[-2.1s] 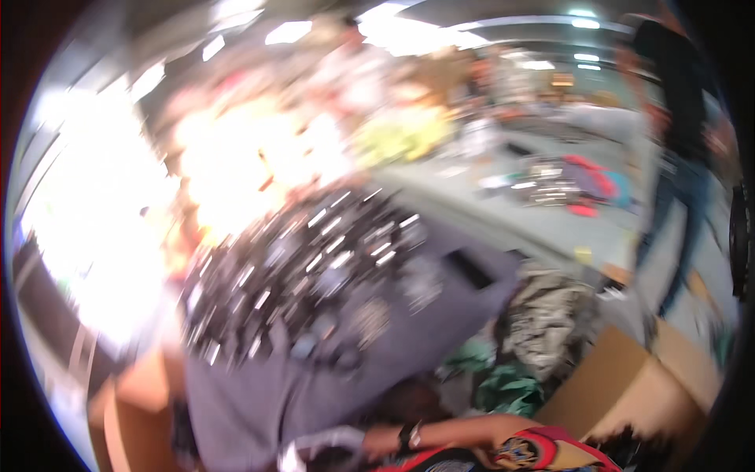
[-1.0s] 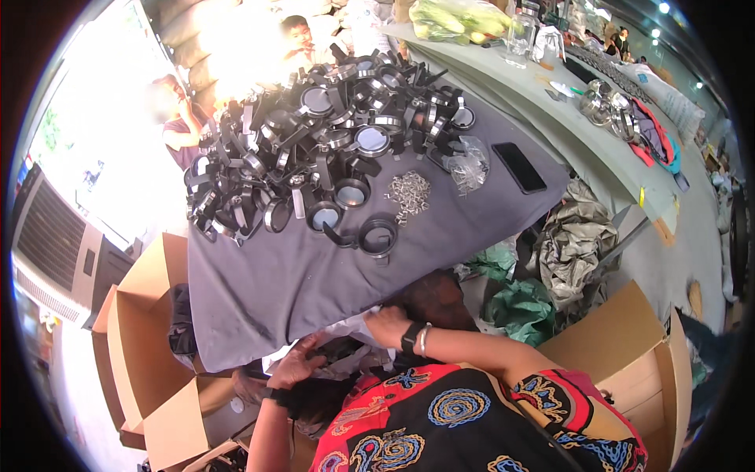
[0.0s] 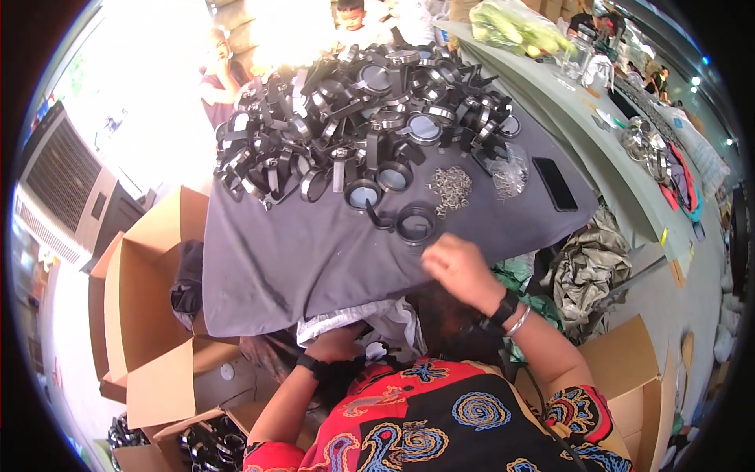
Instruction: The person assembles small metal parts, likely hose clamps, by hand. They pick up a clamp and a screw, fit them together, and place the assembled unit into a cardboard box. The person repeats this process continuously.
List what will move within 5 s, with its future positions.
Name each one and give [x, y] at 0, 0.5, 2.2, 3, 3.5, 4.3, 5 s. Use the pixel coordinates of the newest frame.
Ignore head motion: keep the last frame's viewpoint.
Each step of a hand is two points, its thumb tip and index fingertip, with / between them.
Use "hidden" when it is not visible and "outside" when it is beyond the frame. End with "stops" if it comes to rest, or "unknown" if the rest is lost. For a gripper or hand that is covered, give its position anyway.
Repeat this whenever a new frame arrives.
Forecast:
black handled ring with metal band: [415, 224] [417, 219] [485, 274] [447, 280] [353, 325] hidden hidden
left hand: [362, 347]/[367, 322] [355, 306]/[355, 294] [443, 284]/[430, 274] [406, 288]/[404, 295] [346, 320]/[343, 340] [227, 321]/[217, 311] [397, 241]/[399, 238]
right hand: [424, 272]/[423, 264] [433, 226]/[431, 227] [483, 265]/[476, 254] [454, 262]/[445, 266] [358, 281]/[359, 283] [425, 232]/[424, 226] [576, 442]/[571, 452]

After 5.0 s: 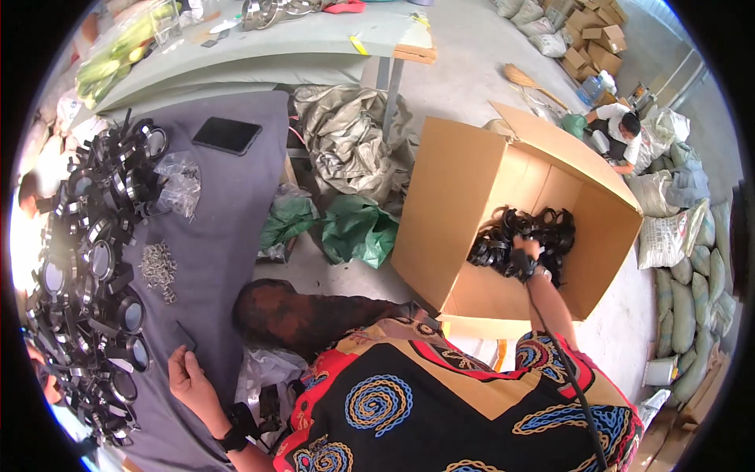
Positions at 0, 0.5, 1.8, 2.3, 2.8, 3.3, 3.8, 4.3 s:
cardboard box of black plastic parts: [519, 224] [503, 215] [369, 265] stops
black plastic ring with handle: hidden hidden hidden hidden [352, 209] [196, 290] [175, 358] [169, 366]
left hand: [186, 354]/[185, 347] [192, 367]/[190, 360] [184, 374]/[183, 366] [200, 366]/[199, 358] [199, 317]/[195, 302] [183, 343]/[201, 346] [184, 367]/[202, 383] [182, 387]/[202, 402]
right hand: [508, 233]/[514, 240] [452, 248]/[452, 237] [434, 241]/[436, 234] [434, 232]/[438, 230] [376, 204]/[344, 184] [220, 252]/[187, 243] [271, 9]/outside [276, 1]/[272, 0]

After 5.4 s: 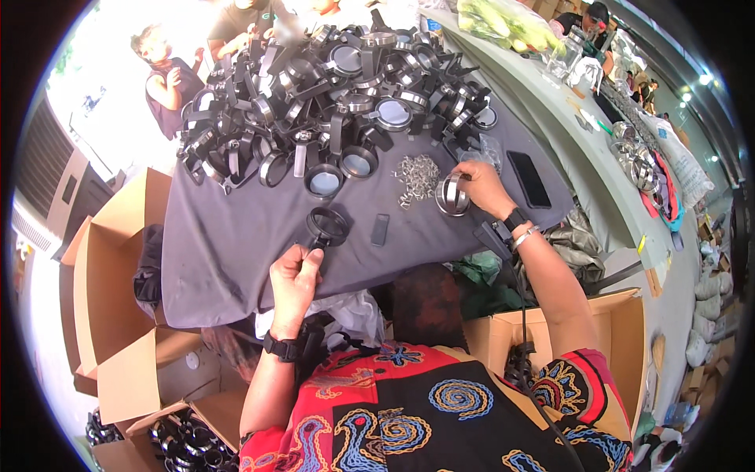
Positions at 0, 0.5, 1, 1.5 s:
black plastic ring with handle: [327, 227] [299, 224] [342, 210] [276, 204]
bunch of shiny metal bands: [452, 196] [445, 188] [379, 236] [414, 206]
single metal band: hidden hidden [362, 242] [308, 254]
left hand: [317, 250]/[313, 271] [303, 244]/[297, 260] [346, 232]/[345, 232] [284, 239]/[272, 240]
right hand: [455, 183]/[453, 175] [458, 175]/[448, 169] [391, 213]/[371, 203] [425, 192]/[419, 184]

